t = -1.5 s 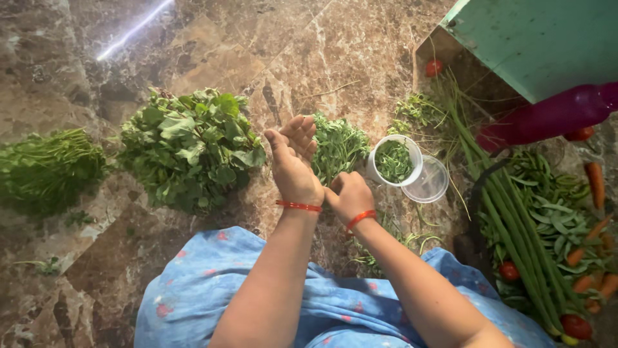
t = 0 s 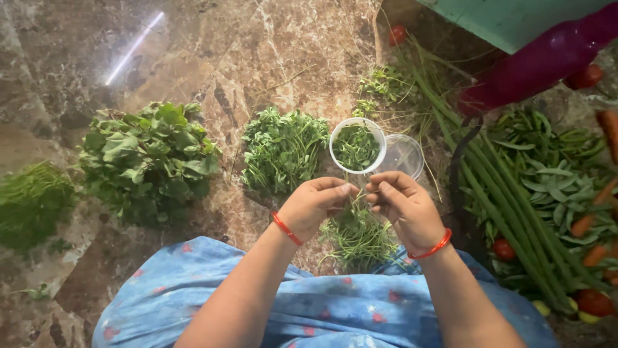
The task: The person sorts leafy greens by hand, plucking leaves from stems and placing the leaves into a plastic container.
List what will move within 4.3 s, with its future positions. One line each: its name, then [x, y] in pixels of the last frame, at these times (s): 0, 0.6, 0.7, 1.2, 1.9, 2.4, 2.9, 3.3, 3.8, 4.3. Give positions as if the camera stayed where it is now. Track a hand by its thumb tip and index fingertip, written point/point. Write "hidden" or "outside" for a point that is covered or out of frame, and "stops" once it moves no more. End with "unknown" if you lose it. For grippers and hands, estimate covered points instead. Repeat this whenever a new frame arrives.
leafy green sprig: [355, 203] [360, 206] [361, 207] [357, 206] [346, 210] [363, 201] [368, 202] [362, 209] hidden hidden
left hand: [346, 188]/[354, 190] [350, 189]/[358, 191] [354, 194]/[359, 196] [353, 196]/[355, 196] [343, 182]/[333, 192] [343, 193]/[347, 190] [355, 207]/[352, 200] [351, 194]/[356, 195] [346, 245]/[336, 238] [306, 205]/[314, 199]
right hand: [388, 185]/[376, 178] [374, 197]/[371, 189] [373, 197]/[370, 189] [379, 184]/[366, 183] [368, 197]/[349, 203] [377, 200]/[369, 202] [382, 195]/[370, 198] [383, 191]/[356, 207] [371, 193]/[362, 194] [384, 172]/[380, 159]

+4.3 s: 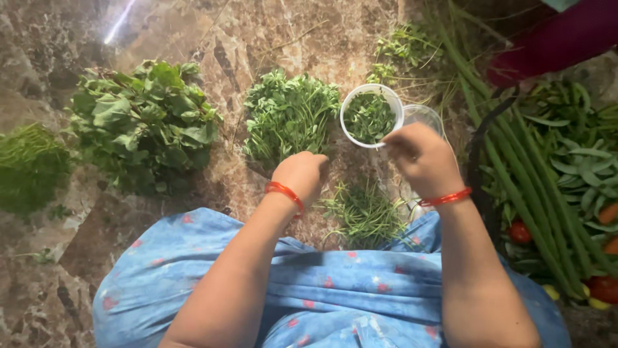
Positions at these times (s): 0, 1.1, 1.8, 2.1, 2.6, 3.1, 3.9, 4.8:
thin green sprig: hidden hidden hidden hidden [350, 185] [353, 179] [358, 170] hidden
left hand: [314, 181]/[322, 175] [345, 167]/[354, 160] [347, 203]/[337, 192] [330, 211]/[319, 202] [342, 174]/[343, 169] [341, 162]/[342, 158] [351, 168]/[358, 162] [358, 225]/[356, 216]
right hand: [397, 146]/[393, 133] [365, 172]/[359, 170] [380, 161]/[380, 159] [360, 203]/[363, 194] [363, 189]/[365, 188] [387, 145]/[390, 128] [365, 184]/[364, 186] [380, 140]/[380, 140]

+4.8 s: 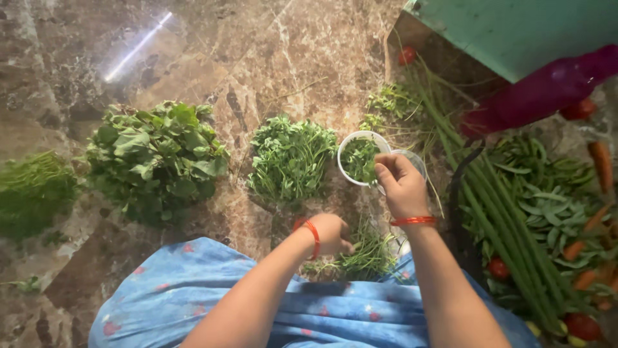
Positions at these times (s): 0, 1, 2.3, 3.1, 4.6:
leafy green sprig: hidden hidden [351, 155] [345, 195] [341, 169]
left hand: [351, 249]/[349, 240] [307, 152]/[308, 151] [333, 172]/[333, 170] [335, 161]/[342, 155] [329, 160]/[335, 163]
right hand: [373, 169]/[373, 168] [359, 169]/[353, 154] [356, 148]/[364, 136] [342, 181]/[348, 172] [345, 182]/[342, 178]

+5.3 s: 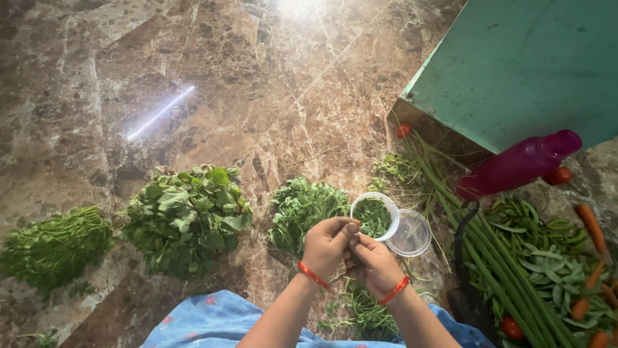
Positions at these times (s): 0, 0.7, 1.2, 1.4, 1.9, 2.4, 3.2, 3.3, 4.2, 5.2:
leafy green sprig: hidden hidden hidden hidden hidden [323, 233] [364, 240] [360, 239] [358, 244] hidden
left hand: [355, 227]/[359, 227] [354, 276]/[355, 274] [328, 217]/[327, 217] [303, 203]/[305, 204] [304, 205]/[306, 207] [309, 205]/[311, 206] [349, 224]/[353, 223] [343, 218]/[349, 219] [353, 229]/[358, 230] [342, 300]/[336, 294]
right hand: [355, 239]/[347, 243] [395, 216]/[389, 207] [366, 223]/[367, 211] [321, 248]/[322, 244] [317, 250]/[324, 248] [335, 244]/[340, 242] [387, 224]/[380, 217] [392, 222]/[379, 219] [367, 253]/[361, 253] [337, 238]/[336, 234]

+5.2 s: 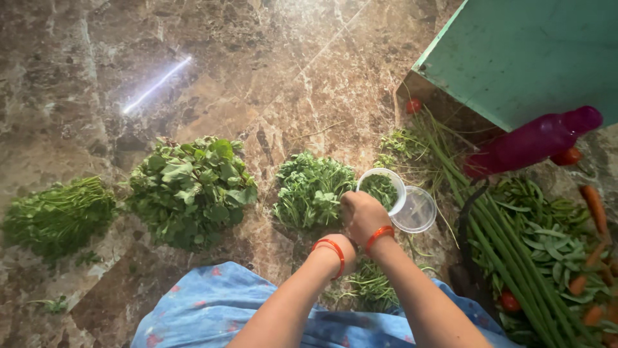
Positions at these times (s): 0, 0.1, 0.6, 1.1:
leafy green sprig: [327, 198] [328, 199] [383, 236] [390, 242]
left hand: [346, 269]/[340, 264] [349, 269]/[341, 263] [384, 236]/[384, 230] [387, 237]/[389, 232]
right hand: [345, 208]/[344, 205] [349, 204]/[348, 200] [394, 244]/[394, 233] [398, 241]/[388, 233]

